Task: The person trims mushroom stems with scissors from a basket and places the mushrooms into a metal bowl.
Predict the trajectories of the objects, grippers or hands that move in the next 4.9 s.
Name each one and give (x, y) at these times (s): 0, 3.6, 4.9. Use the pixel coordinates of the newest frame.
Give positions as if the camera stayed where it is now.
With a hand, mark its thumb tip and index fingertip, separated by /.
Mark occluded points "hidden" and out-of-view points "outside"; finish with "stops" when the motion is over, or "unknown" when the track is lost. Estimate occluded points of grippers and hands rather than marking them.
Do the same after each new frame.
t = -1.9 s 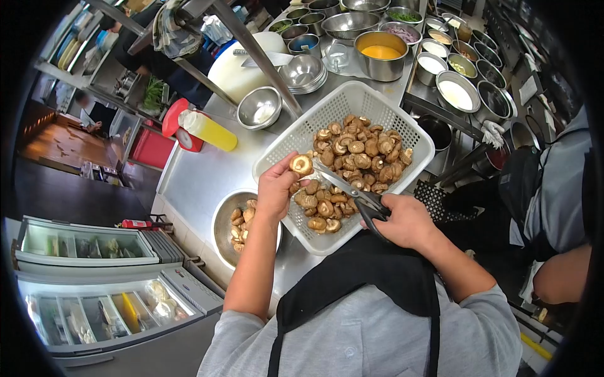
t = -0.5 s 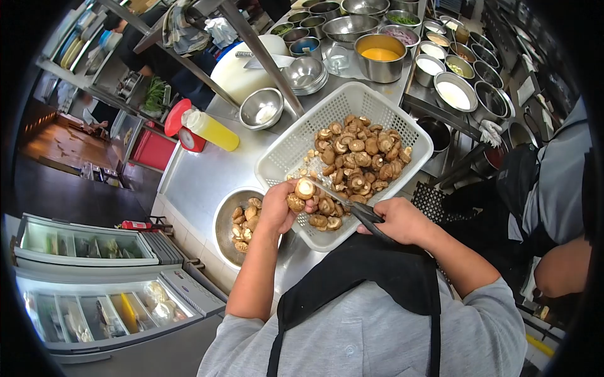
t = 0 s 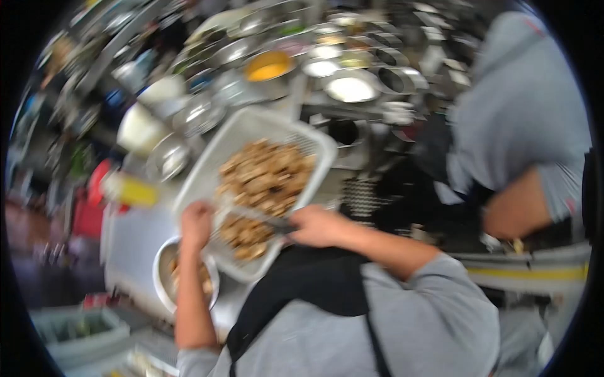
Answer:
black-handled kitchen scissors: (271, 221) (292, 222) (245, 216)
left hand: (210, 209)/(209, 211) (214, 224)/(207, 220) (196, 222)/(196, 209)
right hand: (285, 240)/(297, 229) (315, 236)/(316, 232) (259, 237)/(281, 217)

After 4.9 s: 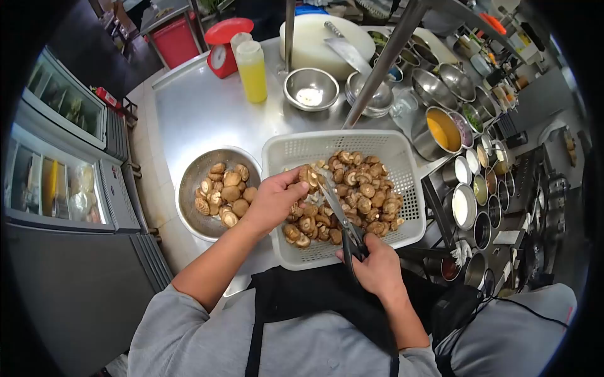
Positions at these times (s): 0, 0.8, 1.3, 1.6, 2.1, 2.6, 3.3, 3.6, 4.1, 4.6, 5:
black-handled kitchen scissors: (345, 226) (347, 232) (350, 238) (345, 241) (339, 247) (342, 261) (377, 231) (385, 234) (379, 231) stops
brown shiitake mushrooms: (309, 176) (311, 195) (315, 192) (310, 203) (300, 211) (285, 211) (237, 172) hidden hidden hidden hidden
left hand: (307, 183)/(314, 171) (309, 201)/(315, 189) (315, 202)/(322, 189) (308, 209)/(316, 197) (297, 214)/(309, 208) (281, 217)/(294, 206) (249, 176)/(240, 159) (239, 179)/(231, 159) (302, 239)/(311, 207) (307, 229)/(319, 213) (314, 217)/(322, 186)
right hand: (341, 255)/(366, 256) (348, 261)/(372, 261) (354, 267)/(375, 263) (355, 270)/(372, 264) (351, 276)/(368, 270) (339, 283)/(357, 287) (350, 258)/(358, 256) (357, 258)/(362, 258) (352, 251)/(356, 252) stops

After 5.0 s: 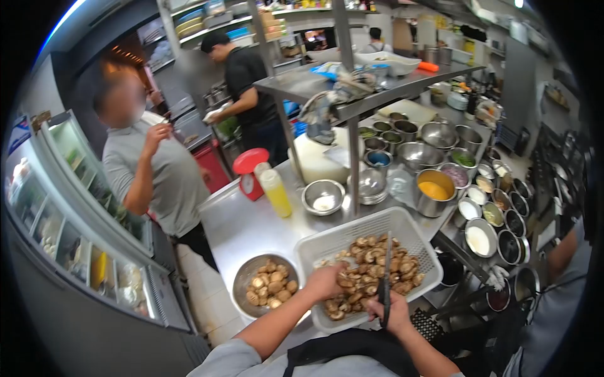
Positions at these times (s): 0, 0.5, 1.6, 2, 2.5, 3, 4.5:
black-handled kitchen scissors: (386, 281) (388, 287) (368, 297) (361, 300) (378, 296) (381, 292) (363, 307)
brown shiitake mushroom: hidden (333, 279) (337, 263) (337, 270) (304, 264) hidden hidden
left hand: (341, 290)/(343, 266) (332, 271)/(334, 272) (332, 267)/(337, 251) (336, 276)/(339, 259) (306, 270)/(306, 257) (327, 277)/(328, 272) (330, 287)/(339, 278)
right hand: (369, 302)/(373, 304) (378, 310)/(388, 313) (374, 320)/(390, 317) (364, 326)/(384, 319) (375, 313)/(391, 321) (378, 310)/(392, 319) (377, 328)/(388, 320)

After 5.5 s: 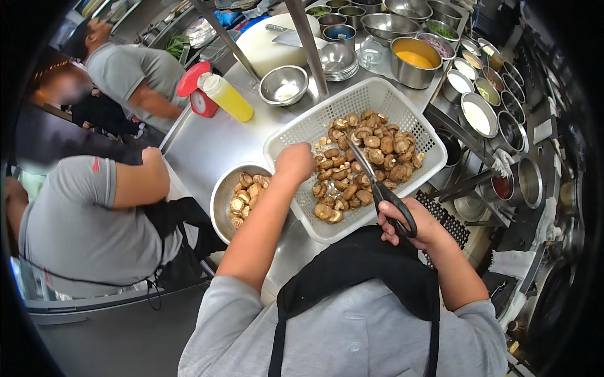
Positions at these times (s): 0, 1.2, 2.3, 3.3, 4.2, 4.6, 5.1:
black-handled kitchen scissors: (376, 186) (362, 200) (392, 196) (362, 194) (389, 187) (374, 191) (365, 194)
brown shiitake mushroom: hidden hidden (323, 135) (324, 162) hidden hidden hidden
brown shiitake mushrooms: hidden hidden hidden hidden hidden (316, 155) (320, 172)
left hand: (308, 158)/(305, 156) (313, 172)/(322, 163) (320, 141)/(323, 132) (323, 168)/(329, 162) (317, 164)/(310, 160) (311, 147)/(322, 155) (321, 167)/(328, 174)
right hand: (381, 203)/(385, 223) (379, 228)/(396, 218) (390, 223)/(407, 232) (369, 222)/(391, 216) (389, 214)/(408, 222) (379, 221)/(404, 216) (381, 222)/(395, 214)

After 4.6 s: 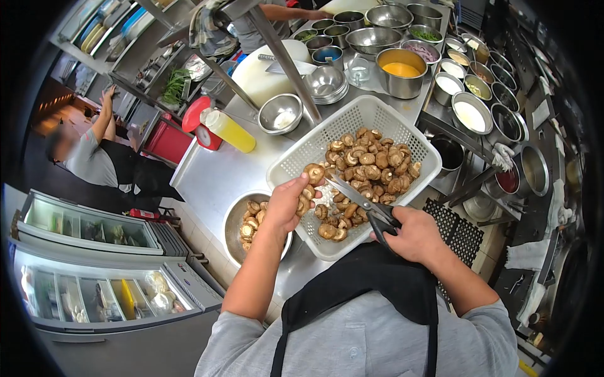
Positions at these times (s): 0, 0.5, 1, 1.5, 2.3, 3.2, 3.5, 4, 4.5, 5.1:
black-handled kitchen scissors: (368, 206) (361, 210) (394, 195) (393, 201) (361, 215) (357, 213) (350, 211) (358, 212) (330, 181) (391, 153)
brown shiitake mushrooms: (311, 179) (317, 194) hidden hidden hidden hidden hidden hidden hidden hidden
brown shiitake mushrooms: hidden hidden hidden (325, 168) (310, 189) (305, 185) (309, 187) (302, 200) (321, 224) hidden
left hand: (306, 172)/(318, 178) (317, 190)/(325, 195) (319, 166)/(317, 161) (320, 175)/(322, 166) (306, 183)/(308, 170) (300, 185)/(298, 171) (304, 189)/(303, 174) (294, 200)/(295, 188) (327, 211)/(327, 204) (251, 202)/(245, 200)
right hand: (375, 234)/(400, 227) (379, 235)/(393, 226) (393, 223)/(410, 230) (394, 226)/(410, 230) (370, 242)/(396, 236) (364, 241)/(390, 237) (358, 240)/(384, 232) (363, 239)/(388, 237) (337, 211)/(348, 201) (374, 176)/(387, 174)

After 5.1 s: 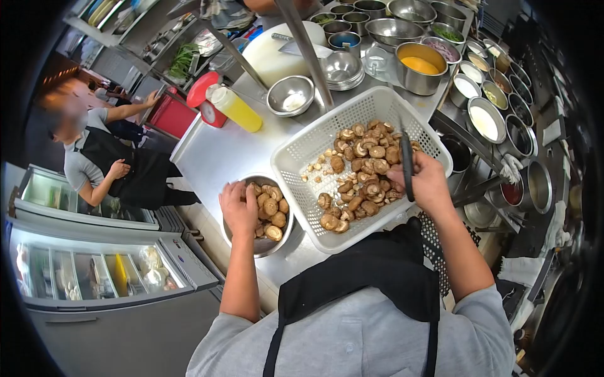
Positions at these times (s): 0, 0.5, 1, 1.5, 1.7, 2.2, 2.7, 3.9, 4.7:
black-handled kitchen scissors: (406, 151) (406, 162) (401, 176) (375, 205) (368, 204) (365, 210) (369, 210) (366, 208) (365, 208)
brown shiitake mushroom: hidden hidden hidden (317, 166) (322, 170) (326, 185) (333, 190) hidden hidden
brown shiitake mushrooms: hidden hidden hidden hidden hidden hidden hidden (322, 166) (328, 182)
left hand: (253, 186)/(247, 183) (336, 171)/(338, 165) (328, 183)/(335, 173) (306, 168)/(316, 160) (308, 170)/(322, 170) (318, 183)/(328, 185) (323, 184)/(332, 189) (314, 164)/(320, 156) (323, 180)/(322, 176)
right hand: (385, 172)/(399, 172) (395, 192)/(403, 196) (395, 205)/(406, 216) (377, 237)/(402, 232) (375, 237)/(400, 229) (384, 237)/(398, 231) (389, 238)/(402, 232) (372, 238)/(396, 234) (381, 237)/(395, 231)

